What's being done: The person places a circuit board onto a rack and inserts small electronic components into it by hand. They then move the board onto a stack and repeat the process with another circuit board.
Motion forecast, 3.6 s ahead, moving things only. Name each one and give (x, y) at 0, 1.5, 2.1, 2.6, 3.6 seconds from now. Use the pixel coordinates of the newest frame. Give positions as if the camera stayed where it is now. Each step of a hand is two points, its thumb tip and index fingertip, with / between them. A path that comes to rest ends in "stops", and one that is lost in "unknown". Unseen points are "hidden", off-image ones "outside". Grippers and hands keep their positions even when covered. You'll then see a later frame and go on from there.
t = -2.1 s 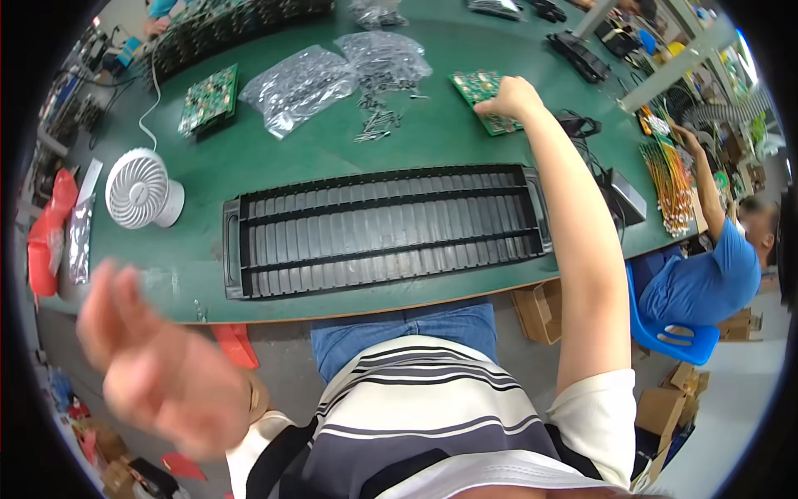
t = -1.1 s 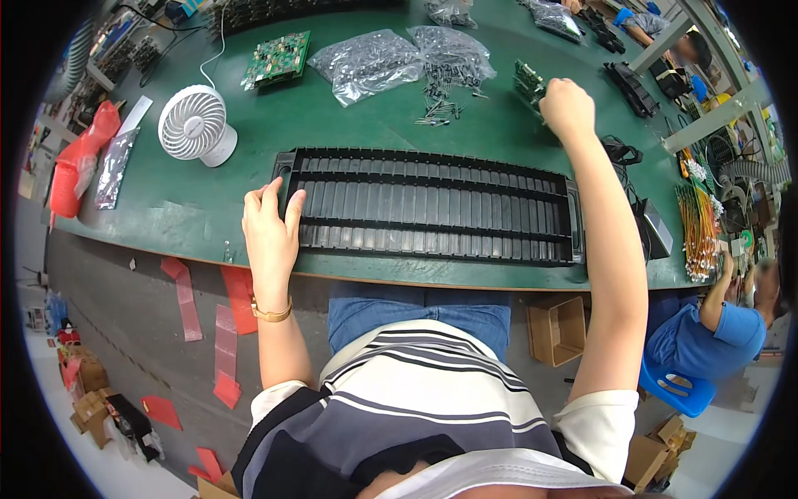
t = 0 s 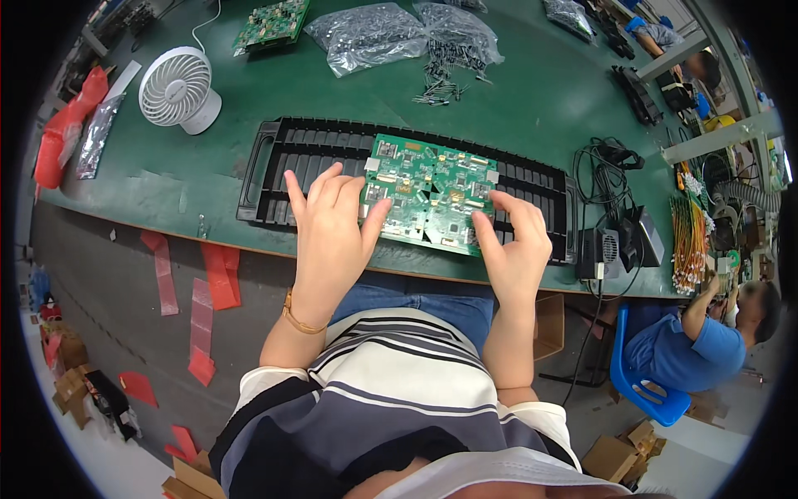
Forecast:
left hand: (385, 205)/(366, 181) outside/(538, 464) (428, 102)/(429, 99) (424, 104)/(426, 101) (428, 138)/(435, 128)
right hand: (483, 216)/(496, 194) (469, 94)/(475, 94) (456, 96)/(456, 94) (495, 154)/(486, 146) (490, 151)/(487, 127)

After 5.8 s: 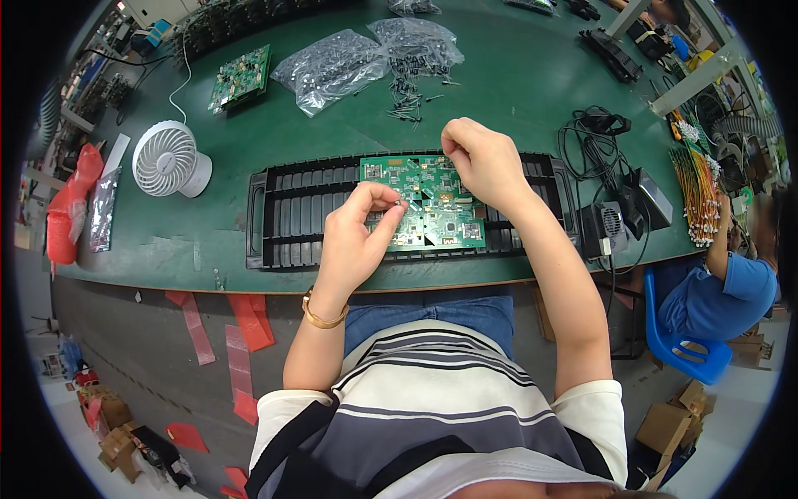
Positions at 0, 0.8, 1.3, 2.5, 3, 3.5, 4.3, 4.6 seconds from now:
small black capacitor: (403, 203) (395, 197) (374, 197) (392, 225) (393, 227) (395, 230) (405, 236) hidden
left hand: (398, 213)/(396, 203) (392, 208)/(390, 195) (374, 210)/(371, 196) (386, 237)/(389, 224) (384, 238)/(389, 225) (385, 238)/(392, 225) (390, 240)/(398, 231) (389, 242)/(399, 235)
right hand: (457, 152)/(454, 150) (391, 111)/(379, 106) (351, 95)/(354, 96) (469, 221)/(459, 209) (470, 226)/(460, 214) (468, 230)/(459, 218) (469, 228)/(459, 216) (471, 222)/(464, 212)

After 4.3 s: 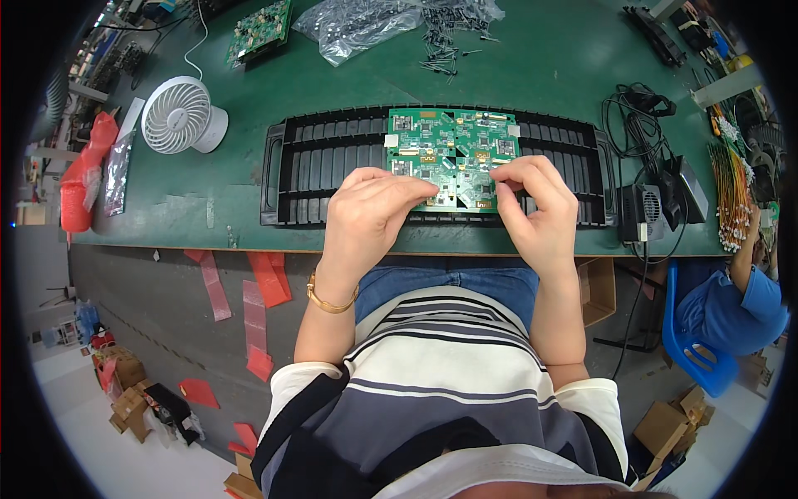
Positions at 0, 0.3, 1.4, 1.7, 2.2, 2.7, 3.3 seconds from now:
small black capacitor: (494, 180) (496, 176) (496, 123) (477, 116) (475, 118) (466, 115) hidden
left hand: (417, 199)/(427, 190) (416, 202)/(428, 195) (435, 76)/(440, 67) (437, 75)/(435, 71) (432, 74)/(431, 72) (447, 103)/(458, 98) (420, 143)/(432, 133)
right hand: (504, 194)/(495, 180) (507, 187)/(500, 175) (507, 130)/(498, 120) (488, 126)/(478, 117) (485, 126)/(477, 118) (478, 122)/(473, 114) (472, 122)/(468, 115)

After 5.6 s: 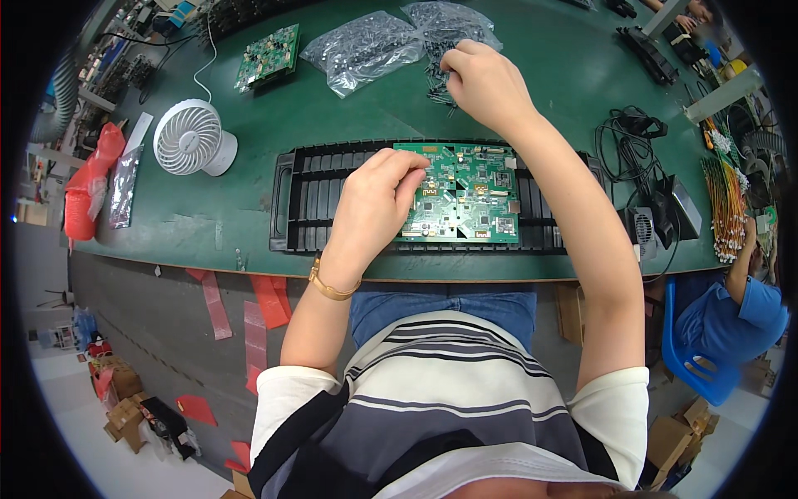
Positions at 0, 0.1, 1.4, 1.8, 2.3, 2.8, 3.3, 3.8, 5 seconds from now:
small black capacitor: (446, 71) (444, 75) hidden (489, 174) (490, 172) (493, 159) (477, 156) (473, 156) (464, 154)
left hand: (416, 177)/(420, 168) (416, 177)/(420, 168) (417, 181)/(422, 170) (416, 180)/(422, 169) (421, 189)/(425, 180) (445, 126)/(450, 115) (447, 101)/(450, 99) (443, 94)/(445, 93) (426, 188)/(433, 179)

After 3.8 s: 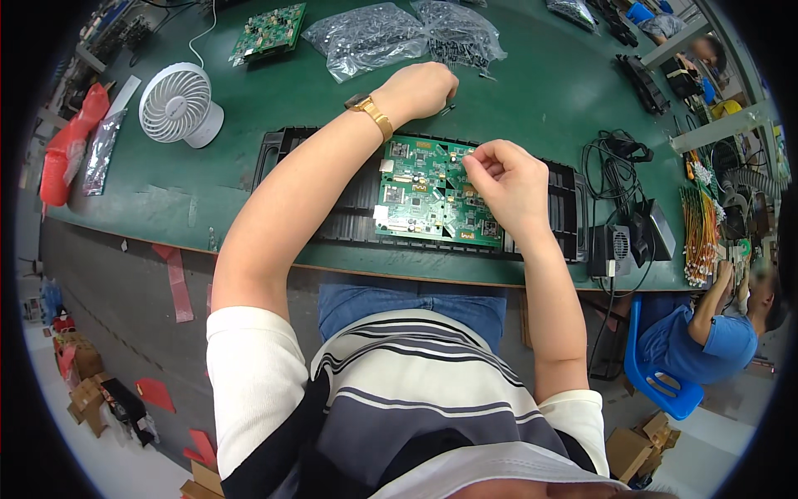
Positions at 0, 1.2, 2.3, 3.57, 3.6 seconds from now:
small black capacitor: hidden (427, 175) (410, 176) stops
left hand: (440, 93)/(442, 93) (417, 183)/(424, 175) (401, 178)/(409, 170) stops
right hand: (471, 163)/(472, 163) (466, 161)/(472, 164) (430, 163)/(444, 160) unknown

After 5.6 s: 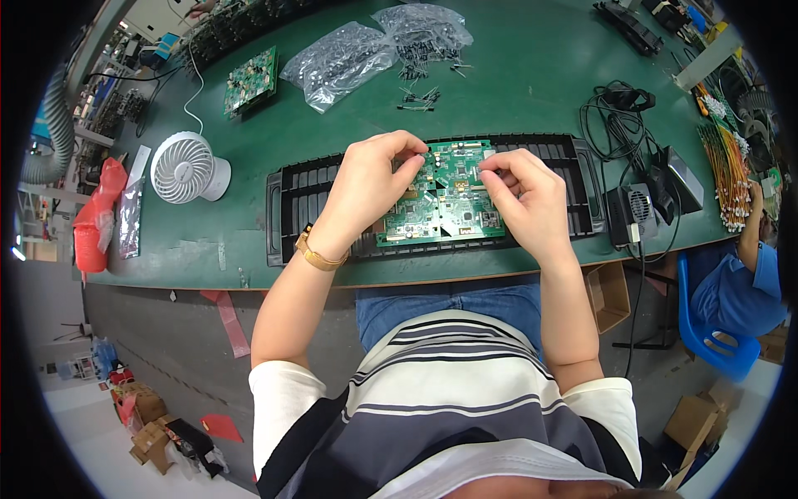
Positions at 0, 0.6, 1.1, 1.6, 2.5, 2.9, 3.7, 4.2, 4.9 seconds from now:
small black capacitor: (481, 170) (481, 174) (479, 173) (477, 169) (448, 159) (446, 160) (437, 162) hidden hidden
small black capacitor: hidden hidden hidden hidden hidden (402, 139) (401, 205) stops
left hand: (414, 163)/(419, 153) (421, 167)/(415, 165) (430, 163)/(423, 158) (408, 119)/(406, 112) (388, 106)/(390, 102) (389, 148)/(390, 140) (395, 216)/(395, 207) stops
right hand: (487, 180)/(484, 172) (487, 185)/(483, 176) (489, 184)/(479, 173) (484, 180)/(476, 163) (459, 166)/(454, 162) (456, 165)/(453, 161) (446, 160)/(451, 160) stops

